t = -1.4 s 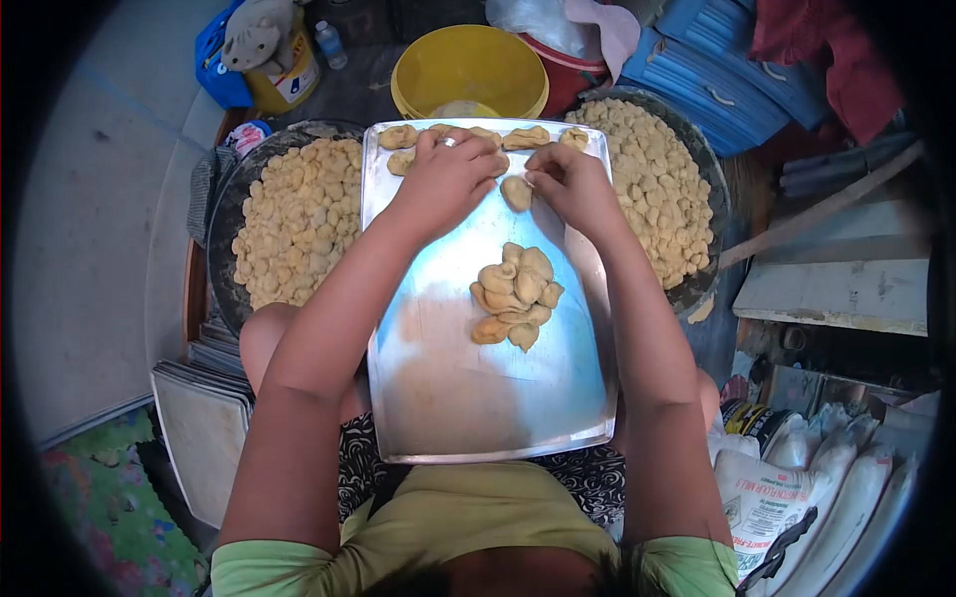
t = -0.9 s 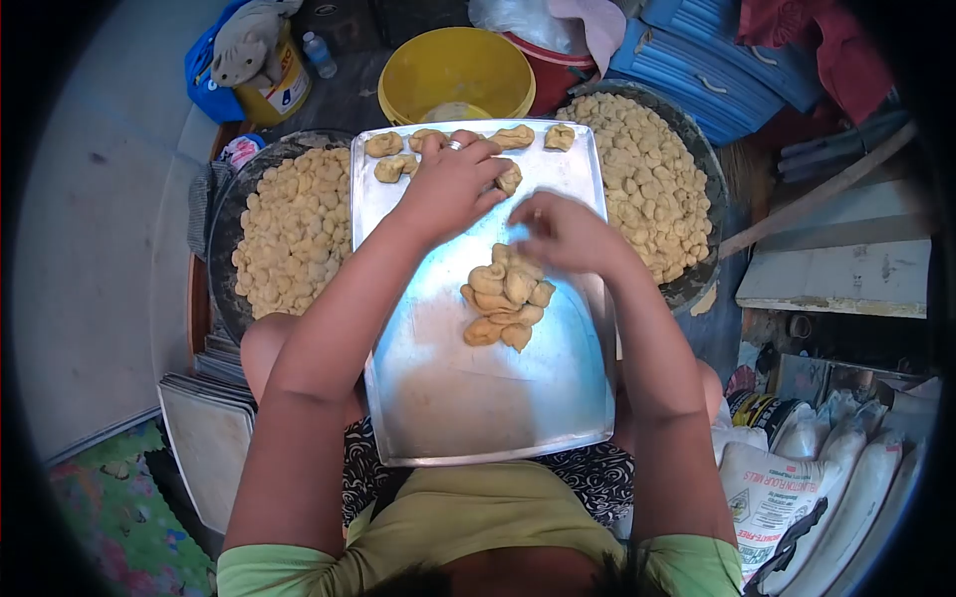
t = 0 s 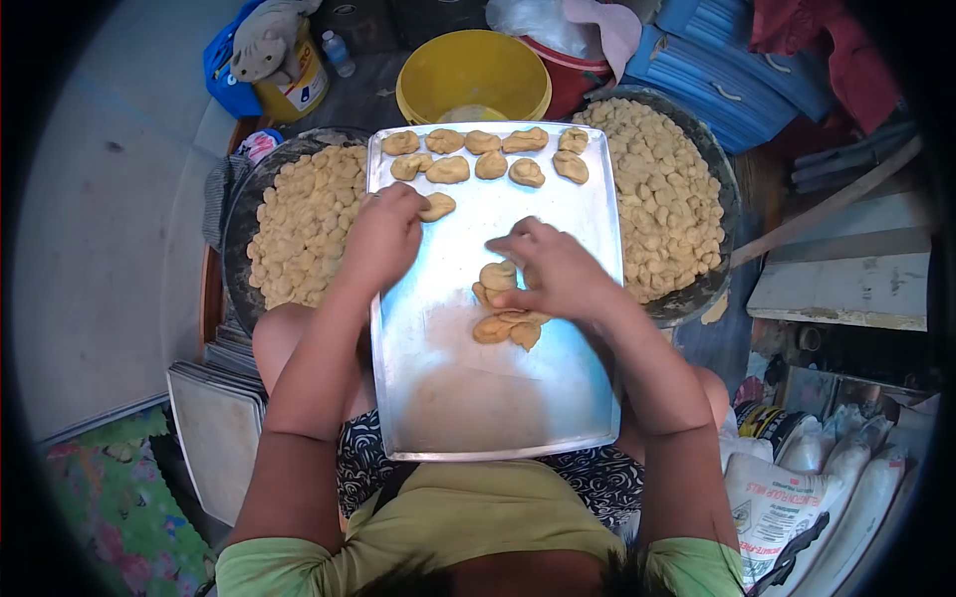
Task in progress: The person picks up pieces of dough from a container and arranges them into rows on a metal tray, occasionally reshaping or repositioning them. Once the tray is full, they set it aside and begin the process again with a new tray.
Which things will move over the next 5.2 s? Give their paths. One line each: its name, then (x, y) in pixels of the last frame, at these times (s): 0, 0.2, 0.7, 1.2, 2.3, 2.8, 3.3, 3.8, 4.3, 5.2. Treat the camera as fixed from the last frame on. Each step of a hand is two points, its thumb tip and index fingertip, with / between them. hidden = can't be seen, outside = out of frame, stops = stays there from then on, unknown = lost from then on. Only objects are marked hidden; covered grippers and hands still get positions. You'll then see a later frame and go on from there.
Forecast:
oblong dough piece: (436, 206) (423, 205) hidden hidden (406, 199) stops
folded dough piece: hidden (474, 232) (461, 216) (449, 190) hidden (459, 202) (459, 202) (459, 201) (444, 193) (449, 195)
round dough piece: hidden hidden (452, 191) (477, 197) hidden (489, 198) stops
small round dough piece: hidden hidden (488, 241) (488, 241) (533, 202) stops
small round dough piece: hidden hidden (534, 286) (534, 286) (562, 197) stops
long leaf-shaped dough piece: (487, 297) (470, 276) (461, 269) (461, 269) (461, 269) (461, 269) (461, 269) (461, 269) (461, 269) (427, 236)
small clump of dough pieces: (509, 327) (509, 327) (509, 327) (509, 327) (509, 327) (509, 327) (509, 327) (509, 327) (509, 327) (461, 244)
left hand: (416, 218)/(425, 203) (401, 202)/(403, 188) (425, 207)/(419, 186) (437, 199)/(440, 182) (530, 218)/(528, 191) (498, 164)/(498, 138) (472, 155)/(473, 138) (400, 173)/(395, 151) (409, 152)/(405, 133) (428, 242)/(425, 221)
right hand: (502, 293)/(501, 255) (458, 255)/(460, 225) (468, 192)/(470, 182) (493, 209)/(488, 187) (581, 172)/(583, 152) (581, 144)/(574, 124) (546, 178)/(550, 154) (466, 211)/(458, 182) (447, 204)/(458, 185) (454, 236)/(462, 209)

